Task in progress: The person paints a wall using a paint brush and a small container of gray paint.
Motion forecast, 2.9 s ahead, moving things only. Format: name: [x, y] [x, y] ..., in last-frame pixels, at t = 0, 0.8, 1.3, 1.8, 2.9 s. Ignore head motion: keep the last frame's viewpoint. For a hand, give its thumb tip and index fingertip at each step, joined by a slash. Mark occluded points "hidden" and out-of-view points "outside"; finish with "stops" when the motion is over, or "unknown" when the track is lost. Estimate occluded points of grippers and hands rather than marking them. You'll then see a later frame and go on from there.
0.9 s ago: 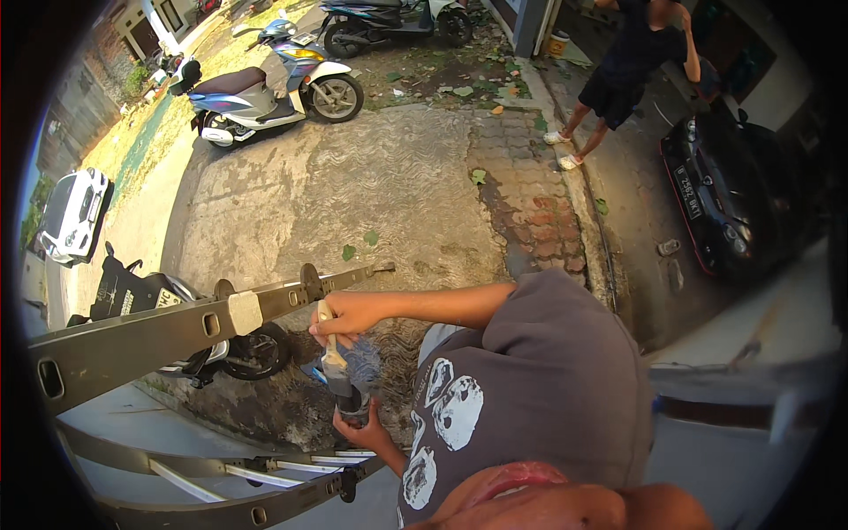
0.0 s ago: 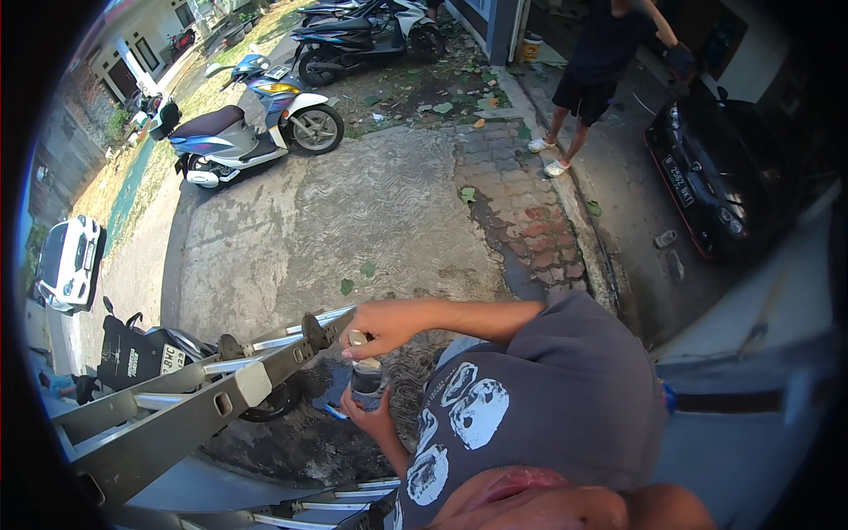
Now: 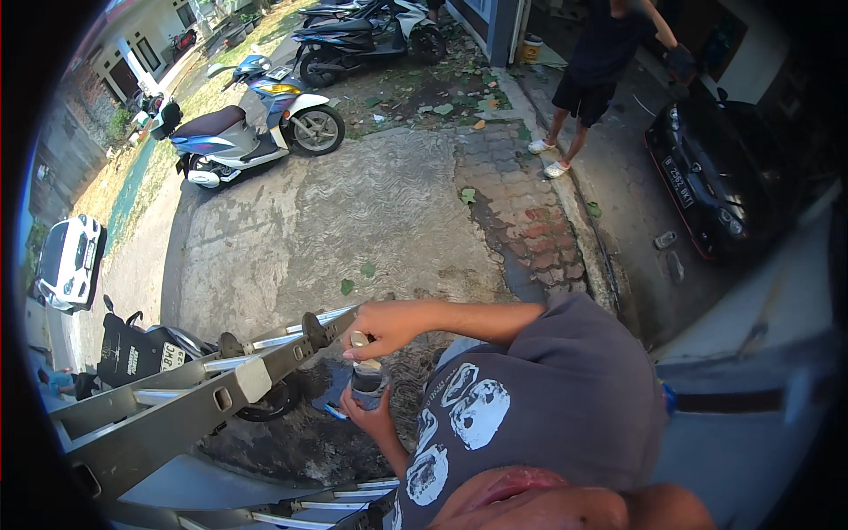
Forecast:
paint brush with pale handle: [364, 358] [382, 427] [403, 381] [419, 253] [405, 131]
small clear container of gray paint: [367, 390] [378, 422] [377, 387] [403, 306] [381, 179]
left hand: [387, 389]/[352, 385] [399, 423]/[363, 413] [396, 397]/[359, 384] [417, 320]/[386, 298] [393, 192]/[370, 171]
right hand: [351, 358]/[364, 357] [378, 429]/[383, 422] [407, 360]/[416, 366] [416, 228]/[425, 241] [413, 121]/[416, 129]

